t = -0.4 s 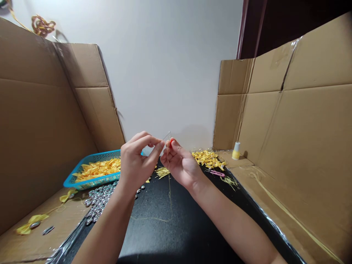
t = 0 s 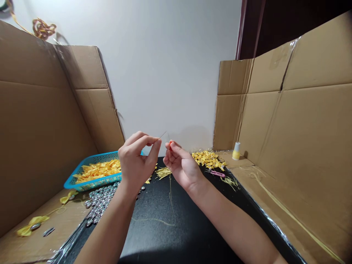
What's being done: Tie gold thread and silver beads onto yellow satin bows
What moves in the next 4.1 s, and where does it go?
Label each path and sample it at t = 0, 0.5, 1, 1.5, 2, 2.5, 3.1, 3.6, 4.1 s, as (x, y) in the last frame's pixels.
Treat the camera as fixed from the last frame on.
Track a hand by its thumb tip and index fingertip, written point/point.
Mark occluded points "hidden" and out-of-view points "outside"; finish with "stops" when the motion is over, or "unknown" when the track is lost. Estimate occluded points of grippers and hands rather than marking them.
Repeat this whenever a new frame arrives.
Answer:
thin gold thread: (172, 207) (175, 220) stops
red needle threader: (171, 144) (180, 137) (192, 195) hidden hidden hidden (277, 183) stops
sewing needle: (163, 135) (163, 135) (172, 192) (175, 197) (174, 196) (197, 196) (228, 196) hidden hidden
left hand: (160, 141)/(159, 148) (159, 140)/(159, 148) (169, 195)/(169, 199) (171, 203)/(172, 209) (173, 204)/(171, 208) unknown
right hand: (170, 143)/(172, 142) (180, 136)/(182, 136) (192, 196)/(192, 197) (194, 205)/(198, 208) (251, 174)/(244, 171) (277, 182)/(274, 183) (236, 186)/(234, 187) (273, 179)/(271, 180) (272, 180)/(271, 181)

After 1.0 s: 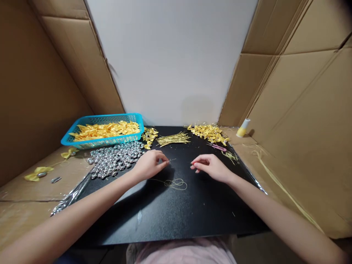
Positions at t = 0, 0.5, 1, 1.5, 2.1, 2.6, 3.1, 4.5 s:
red needle threader: (193, 164) hidden hidden hidden (279, 162) stops
sewing needle: (172, 160) (174, 164) (174, 164) (197, 166) (230, 169) hidden hidden hidden
left hand: (169, 162)/(169, 165) (171, 169)/(171, 173) (173, 170)/(171, 173) unknown
right hand: (192, 165)/(192, 165) (193, 173)/(197, 176) (255, 152)/(247, 148) (277, 161)/(274, 162) (241, 161)/(238, 162) (274, 157)/(271, 158) (272, 158)/(270, 160) (178, 180)/(181, 183)

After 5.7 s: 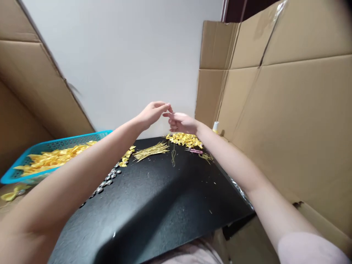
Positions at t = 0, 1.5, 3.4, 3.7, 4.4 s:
left hand: (170, 106)/(171, 113) (142, 171)/(142, 170) (147, 162)/(150, 156) (146, 161)/(148, 157) (157, 161)/(159, 155)
right hand: (167, 113)/(166, 117) (206, 123)/(205, 123) (221, 147)/(222, 143) unknown

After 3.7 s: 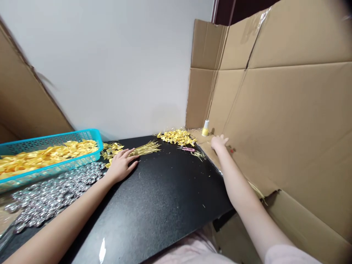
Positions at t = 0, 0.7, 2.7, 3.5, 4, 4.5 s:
thin gold thread: hidden (206, 164) (138, 159) (124, 169) (99, 194) (91, 198)
left hand: (137, 162)/(138, 157) (149, 161)/(150, 154) outside (11, 119)/outside (17, 118)/(6, 121) (40, 121)/(35, 121)

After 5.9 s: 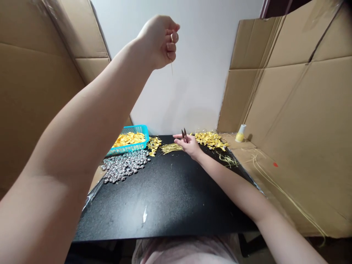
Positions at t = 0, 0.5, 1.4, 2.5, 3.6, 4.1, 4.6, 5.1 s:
thin gold thread: (173, 84) (173, 158) (177, 193) stops
pink thread snips: (185, 137) (211, 155) (204, 164) (197, 169) (196, 172) (191, 166) stops
left hand: (174, 30)/(177, 26) (148, 133)/(144, 136) (183, 167)/(176, 174) (183, 172)/(178, 178) (189, 172)/(186, 176) (184, 164)/(182, 170) (185, 166)/(183, 173) (186, 167)/(182, 174)
right hand: (173, 140)/(174, 138) (200, 159)/(201, 162) (196, 167)/(194, 168) (186, 175)/(186, 175) (188, 174)/(188, 174) (196, 168)/(189, 171) (192, 172)/(193, 173) (193, 171)/(193, 174)

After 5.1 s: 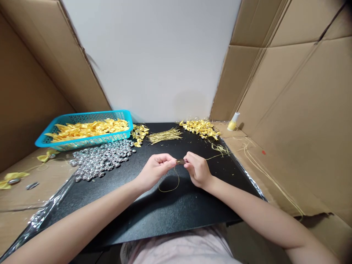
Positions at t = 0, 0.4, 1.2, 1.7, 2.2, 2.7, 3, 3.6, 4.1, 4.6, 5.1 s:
thin gold thread: (169, 191) (169, 191) (169, 191) (169, 191) (169, 191) (169, 190) (169, 191) (169, 191) (169, 190) (164, 173) (158, 153)
pink thread snips: (183, 161) (187, 156) (184, 161) (183, 159) (189, 147) (189, 147) (189, 146) (193, 149) (192, 151) (190, 153) hidden
left hand: (178, 162)/(172, 169) (177, 160)/(175, 166) (177, 160)/(172, 167) (176, 159)/(172, 168) (174, 156)/(173, 162) (172, 153)/(170, 158) (172, 154)/(170, 159) (172, 154)/(171, 159) (173, 152)/(172, 158) (132, 75)/(133, 62) (161, 89)/(166, 93)
right hand: (186, 166)/(185, 168) (189, 157)/(188, 164) (185, 166)/(183, 164) (184, 165)/(182, 164) (187, 152)/(187, 146) (186, 150)/(186, 145) (187, 149)/(186, 143) (191, 152)/(192, 151) (190, 153)/(191, 153) (191, 149)/(190, 145) (164, 109)/(163, 109)

